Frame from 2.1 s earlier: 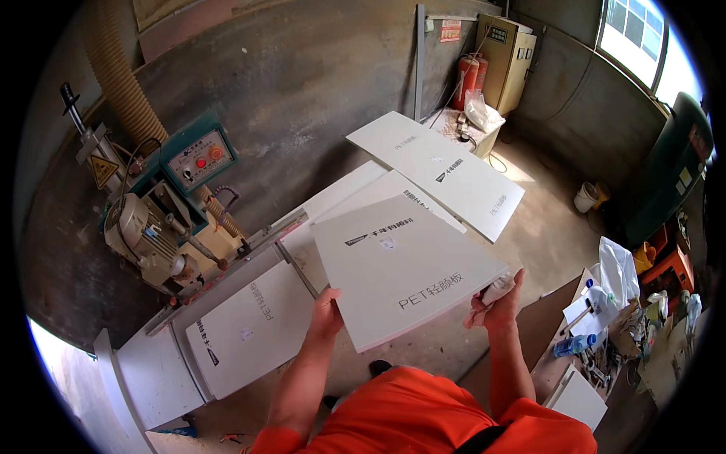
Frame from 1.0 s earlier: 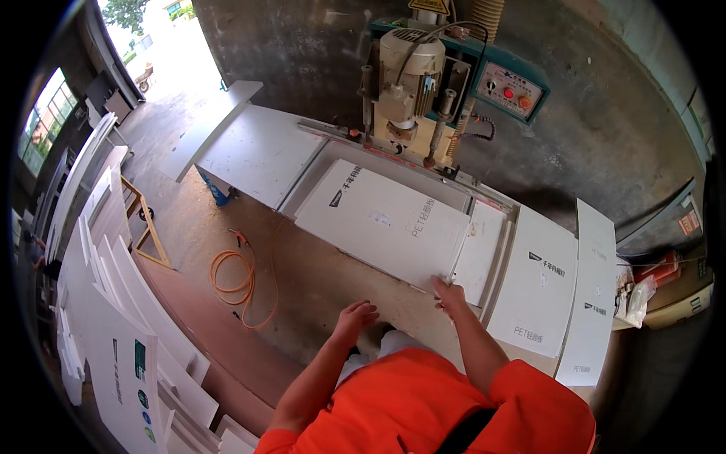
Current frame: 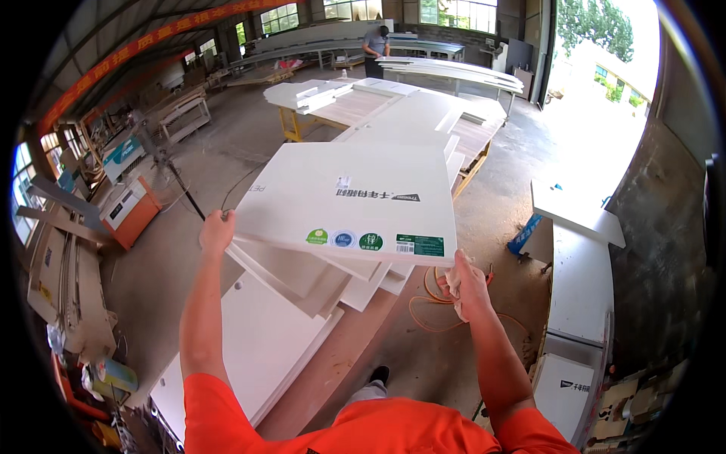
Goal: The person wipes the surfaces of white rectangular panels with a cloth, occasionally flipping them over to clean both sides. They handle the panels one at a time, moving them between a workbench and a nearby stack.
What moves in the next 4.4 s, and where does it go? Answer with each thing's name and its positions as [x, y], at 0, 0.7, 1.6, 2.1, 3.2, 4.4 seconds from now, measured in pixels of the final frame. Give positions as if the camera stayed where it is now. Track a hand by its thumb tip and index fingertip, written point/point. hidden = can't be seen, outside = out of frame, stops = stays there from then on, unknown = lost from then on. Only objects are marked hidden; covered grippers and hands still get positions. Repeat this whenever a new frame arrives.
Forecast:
white panel with green and blue stickers: [352, 199] [429, 227] [583, 253] [591, 254] [616, 197] hidden
off-white wiping cloth: [456, 286] [528, 273] [604, 322] [608, 311] [463, 281] [381, 327]
left hand: [232, 215]/[221, 219] [286, 217]/[289, 230] [512, 236]/[504, 244] [540, 267]/[534, 272] [500, 423]/[509, 410] outside/[574, 433]
right hand: [457, 257]/[446, 273] [520, 272]/[512, 274] [612, 311]/[609, 314] [605, 307]/[603, 310] [455, 293]/[453, 293] [378, 345]/[370, 346]

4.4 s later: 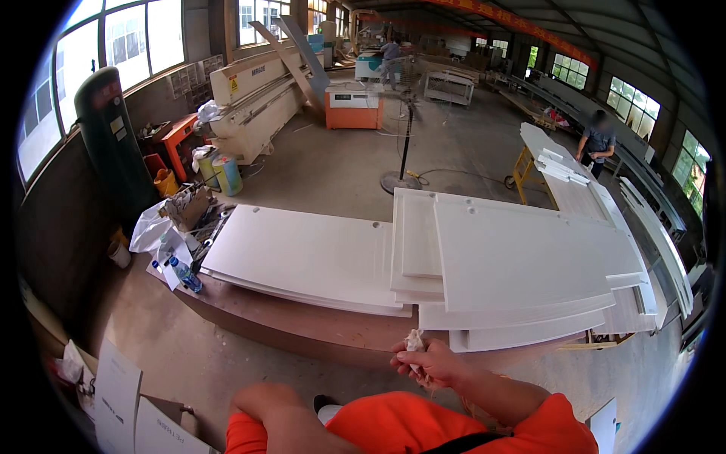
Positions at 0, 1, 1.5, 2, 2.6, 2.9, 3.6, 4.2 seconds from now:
off-white wiping cloth: [417, 347] [210, 276] [206, 259] [183, 259] [201, 258] [208, 256] [196, 248] [237, 223]
plastic bottle with blue label: [186, 276] [186, 276] [186, 276] [186, 276] [192, 274] [193, 269] [194, 266] [198, 287]
left hand: outside [205, 284]/[208, 282] [198, 267]/[204, 266] [174, 261]/[189, 265] [171, 301]/[177, 302] [176, 300]/[181, 302] [204, 283]/[198, 266] [206, 291]/[195, 279]
right hand: [400, 352]/[396, 348] [207, 284]/[206, 281] [205, 262]/[206, 263] [185, 265]/[184, 251] [199, 255]/[206, 258] [212, 249]/[214, 257] [199, 246]/[203, 249] [221, 240]/[234, 221]

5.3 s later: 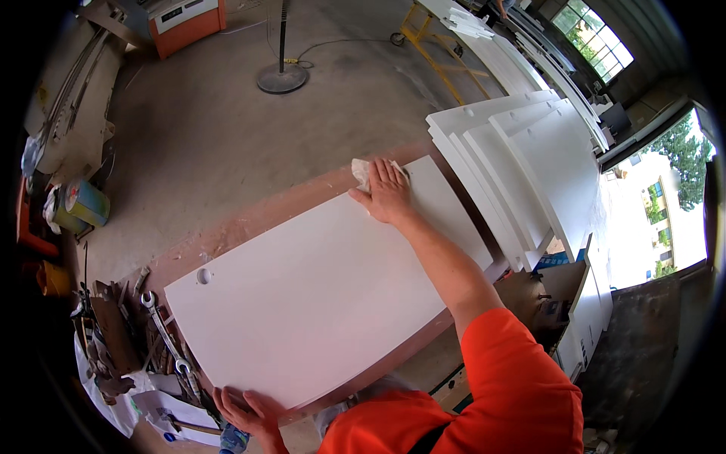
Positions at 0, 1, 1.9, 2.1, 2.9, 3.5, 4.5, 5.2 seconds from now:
off-white wiping cloth: [372, 173] [479, 243] [439, 307] [476, 292] [499, 256] [492, 312] [548, 256] [420, 210]
long white panel with hinge holes: [323, 289] [359, 284] [373, 296] [348, 306] [344, 304] [336, 315] [357, 313] [323, 312]
left hand: [243, 395]/[223, 390] [243, 392]/[220, 385] [237, 383]/[216, 372] [236, 383]/[220, 370] [256, 393]/[228, 382] [228, 376]/[208, 373] [99, 251]/[116, 237] [175, 294]/[177, 304]
right hand: [355, 190]/[377, 159] [470, 251]/[484, 235] [415, 323]/[440, 301] [445, 306]/[471, 290] [477, 262]/[495, 251] [495, 290]/[492, 296] [577, 211]/[547, 223] [409, 228]/[415, 209]

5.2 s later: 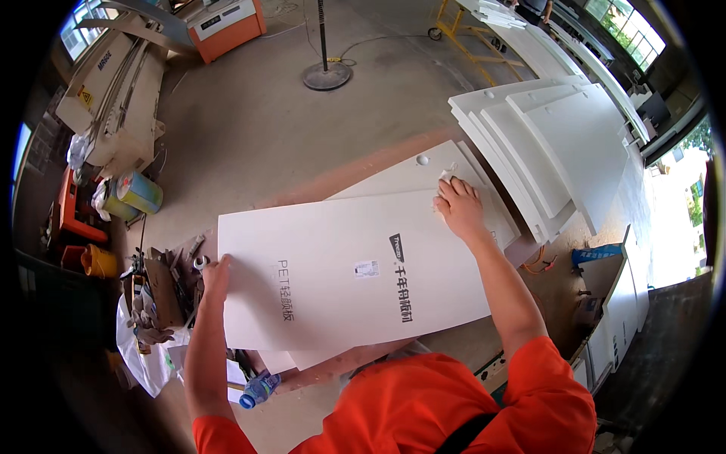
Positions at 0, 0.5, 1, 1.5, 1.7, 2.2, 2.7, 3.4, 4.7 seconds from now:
off-white wiping cloth: [447, 184] [234, 209] [243, 323] [458, 295] [519, 276] [502, 246] [491, 337] [592, 342] [448, 187]
long white panel with hinge holes: [357, 270] [334, 274] [332, 286] [390, 282] [397, 268] [394, 265] [392, 298] [551, 237] [565, 140]
left hand: [226, 257]/[226, 268] [321, 355]/[321, 358] [330, 369]/[325, 355] [329, 355]/[327, 347] [269, 301]/[244, 291] [250, 279]/[220, 281] [233, 251]/[229, 264] [377, 118]/[371, 126] [357, 309]/[337, 297]
right hand: [437, 200]/[442, 184] [235, 240]/[236, 208] [259, 359]/[239, 339] [430, 322]/[448, 294] [492, 289]/[511, 273] [479, 261]/[498, 245] [493, 328]/[483, 340] [597, 331]/[590, 334] [434, 221]/[443, 188]

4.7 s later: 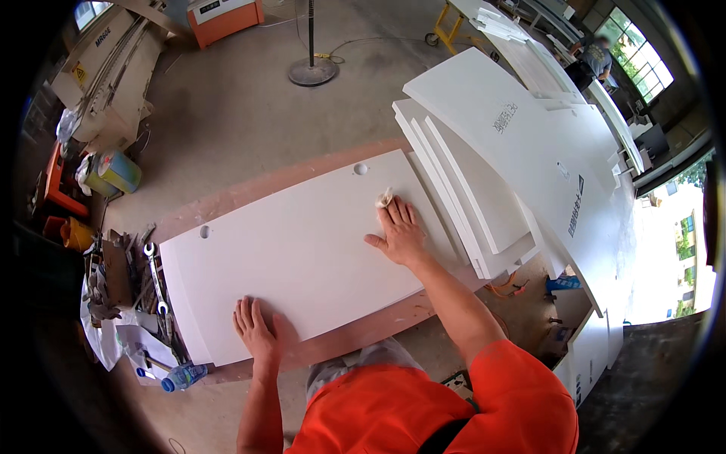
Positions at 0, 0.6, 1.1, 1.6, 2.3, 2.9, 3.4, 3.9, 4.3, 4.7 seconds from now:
off-white wiping cloth: [388, 201] [403, 142] [340, 307] [442, 253] [394, 269] [232, 352] [245, 354] [228, 352] stops
left hand: [273, 317]/[255, 301] [271, 319]/[253, 302] [268, 316]/[258, 300] [263, 319]/[258, 307] [269, 323]/[262, 311] [244, 391]/[255, 386] [244, 393]/[254, 386] [244, 384]/[253, 378] stops
right hand: [367, 236]/[384, 201] [376, 155]/[405, 138] [313, 344]/[332, 306] [394, 281]/[430, 255] [361, 308]/[386, 266] [252, 390]/[223, 363] [268, 391]/[237, 365] [255, 390]/[226, 361] stops

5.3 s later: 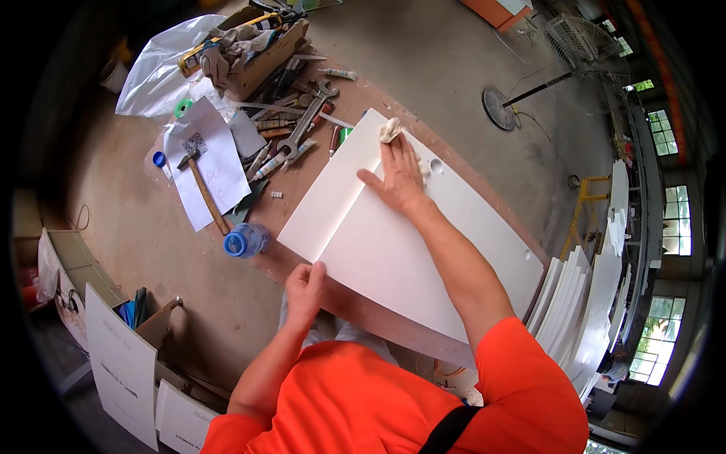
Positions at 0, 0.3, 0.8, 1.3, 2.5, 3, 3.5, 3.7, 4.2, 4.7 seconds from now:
off-white wiping cloth: [398, 142] [399, 144] [366, 159] [488, 198] [355, 288] [440, 324] [473, 283] [401, 274] [504, 339] [416, 386]
long white panel with hinge holes: [431, 247] [431, 247] [431, 247] [431, 247] [431, 247] [431, 247] [431, 247] [431, 247] [436, 257] [418, 257]
left hand: [317, 264]/[321, 276] [317, 264]/[319, 277] [312, 267]/[314, 280] [301, 264]/[300, 275] [266, 266]/[290, 267] [274, 273]/[287, 268] [312, 259]/[312, 242] [305, 255]/[305, 237] [313, 219]/[302, 202] [349, 138]/[329, 125]
right hand: [359, 174]/[387, 133] [362, 178]/[391, 136] [323, 204]/[353, 151] [456, 210]/[491, 196] [329, 324]/[338, 286] [404, 347]/[428, 323] [426, 292]/[459, 275] [368, 314]/[390, 275] [488, 331]/[504, 333] [444, 369]/[430, 371]

